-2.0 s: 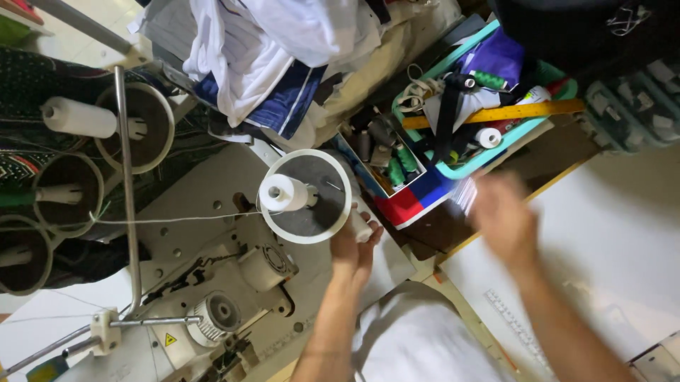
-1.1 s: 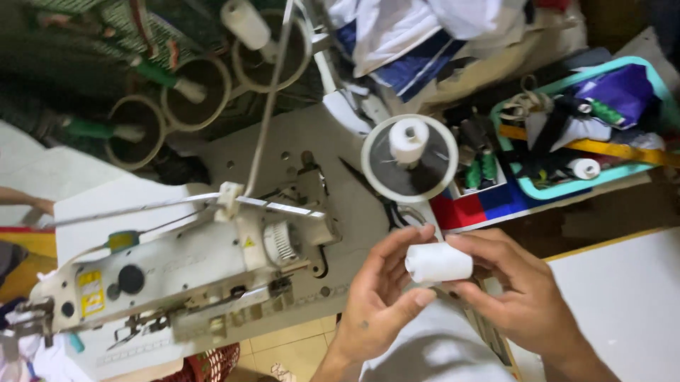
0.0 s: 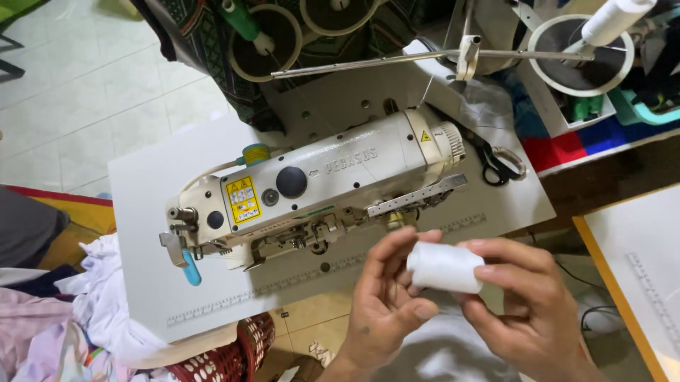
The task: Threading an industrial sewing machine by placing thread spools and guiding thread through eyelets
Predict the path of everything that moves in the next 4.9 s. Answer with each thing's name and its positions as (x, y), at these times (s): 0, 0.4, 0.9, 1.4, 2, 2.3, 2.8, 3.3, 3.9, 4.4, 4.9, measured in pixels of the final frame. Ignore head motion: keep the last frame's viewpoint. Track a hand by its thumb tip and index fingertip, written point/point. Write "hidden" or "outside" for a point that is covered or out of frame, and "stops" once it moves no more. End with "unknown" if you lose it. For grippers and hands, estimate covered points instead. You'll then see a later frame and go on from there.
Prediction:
white thread spool: (446, 267) (418, 275) (379, 284) (384, 293) (391, 293) (373, 289) (253, 362) (217, 104) outside outside outside
left hand: (429, 307)/(413, 238) (398, 303)/(381, 248) (377, 312)/(361, 259) (389, 316)/(367, 280) (391, 312)/(375, 292) (372, 314)/(364, 292) outside/(237, 325) (209, 97)/(208, 67) outside outside outside
right hand: (461, 301)/(477, 271) (432, 316)/(448, 256) (410, 309)/(412, 282) (410, 305)/(409, 289) (423, 294)/(423, 300) (414, 301)/(410, 291) (428, 273)/(423, 285) (451, 84)/(437, 71) outside outside/(355, 20) (383, 31)/outside

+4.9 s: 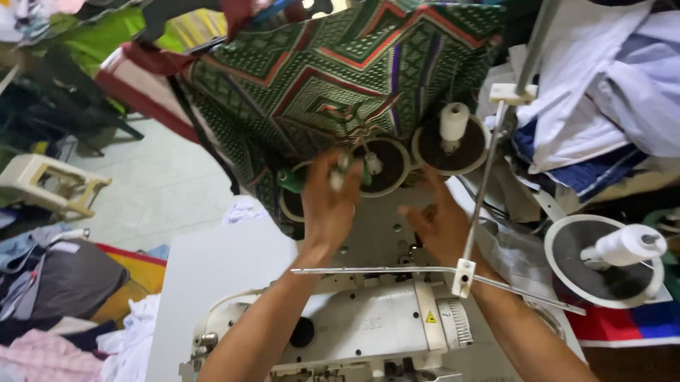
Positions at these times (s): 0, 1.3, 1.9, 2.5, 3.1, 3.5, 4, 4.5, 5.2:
white thread spool: (338, 176) (342, 211) (330, 188) (343, 119) (358, 146) stops
left hand: (353, 165)/(347, 160) (349, 210)/(334, 188) (336, 186)/(316, 165) (355, 126)/(331, 104) (337, 187)/(329, 163) (337, 181)/(335, 186) (351, 187)/(357, 191) (337, 138)/(349, 141) (337, 153)/(344, 145)
right hand: (405, 209)/(420, 177) (534, 308)/(514, 287) (360, 166)/(356, 138) (418, 156)/(407, 153) (411, 159)/(400, 154) (408, 157)/(398, 150) (380, 173)/(370, 156) (365, 183)/(356, 190) (390, 171)/(382, 164)

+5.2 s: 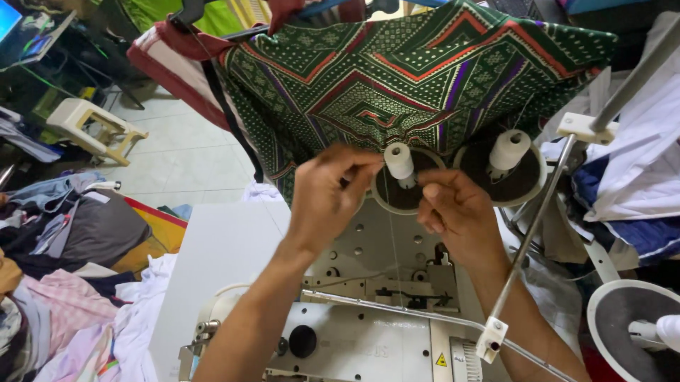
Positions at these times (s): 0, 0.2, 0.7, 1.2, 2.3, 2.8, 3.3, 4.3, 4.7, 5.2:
left hand: (374, 165)/(383, 158) (371, 179)/(377, 178) (393, 223)/(398, 228) (421, 182)/(432, 139) (407, 203)/(426, 171) (389, 217)/(399, 215) (325, 156)/(335, 153) (420, 153)/(400, 173) (413, 161)/(412, 172) (413, 163)/(410, 181)
right hand: (427, 189)/(419, 178) (434, 191)/(424, 195) (408, 212)/(403, 209) (432, 208)/(421, 205) (427, 205)/(421, 212) (439, 200)/(433, 203) (422, 216)/(413, 220) (424, 213)/(414, 217) (416, 207)/(409, 215) (425, 201)/(417, 203)

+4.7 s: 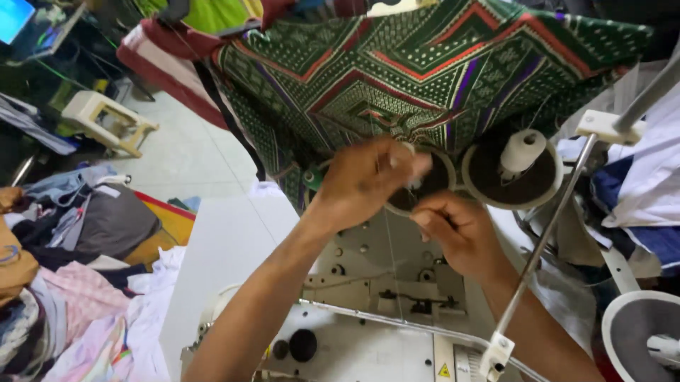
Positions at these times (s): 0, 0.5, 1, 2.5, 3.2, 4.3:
black tailor's scissors: hidden hidden hidden (534, 333) (479, 292) (457, 269)
left hand: (415, 167)/(414, 179) (416, 169)/(412, 187) (412, 193)/(411, 186) (386, 235)/(386, 238) (369, 228)/(371, 230) (369, 232)/(369, 234)
right hand: (419, 213)/(412, 221) (428, 207)/(421, 209) (426, 206)/(416, 195) (547, 380)/(551, 377) (502, 355)/(498, 305) (476, 323)/(470, 266)

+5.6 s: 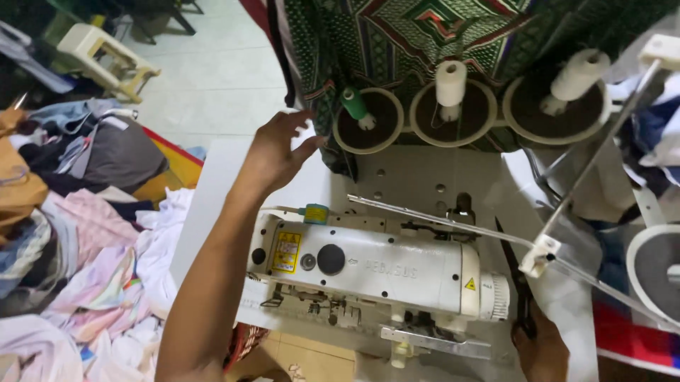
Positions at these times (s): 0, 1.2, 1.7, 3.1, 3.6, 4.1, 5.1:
green thread spool: (354, 103) (390, 190) (372, 151) outside outside stops
black tailor's scissors: (521, 284) (503, 288) stops
left hand: (319, 140)/(310, 113) (404, 205)/(402, 181) (381, 157)/(365, 147) (365, 212)/(387, 180) unknown
right hand: (518, 330)/(532, 299) (446, 213)/(442, 193) (391, 142)/(383, 159) outside outside outside outside

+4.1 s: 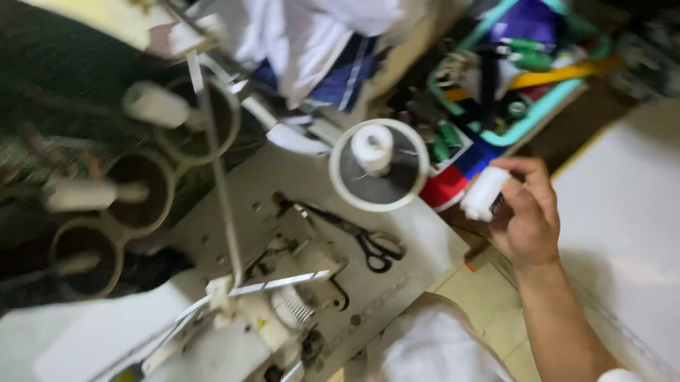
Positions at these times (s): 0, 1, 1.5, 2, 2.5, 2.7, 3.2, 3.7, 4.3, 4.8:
white thread spool: (484, 193) (417, 306) (396, 316) (398, 298) (382, 292) (380, 289) (385, 282) (381, 271) (377, 273) (371, 273)
left hand: (431, 363)/(426, 344) (427, 328)/(403, 292) (394, 351)/(376, 307) (402, 335)/(375, 293) (392, 319)/(360, 300) (388, 316)/(365, 297) (394, 307)/(366, 287) (387, 300)/(358, 279) (395, 295)/(372, 282) (375, 302)/(353, 279)
right hand: (512, 184)/(502, 162) (442, 309)/(426, 281) (429, 323)/(407, 275) (420, 306)/(408, 261) (401, 306)/(399, 296) (393, 302)/(392, 296) (402, 285)/(401, 286) (416, 293)/(416, 290) (388, 283)/(395, 285) (408, 282)/(415, 282)

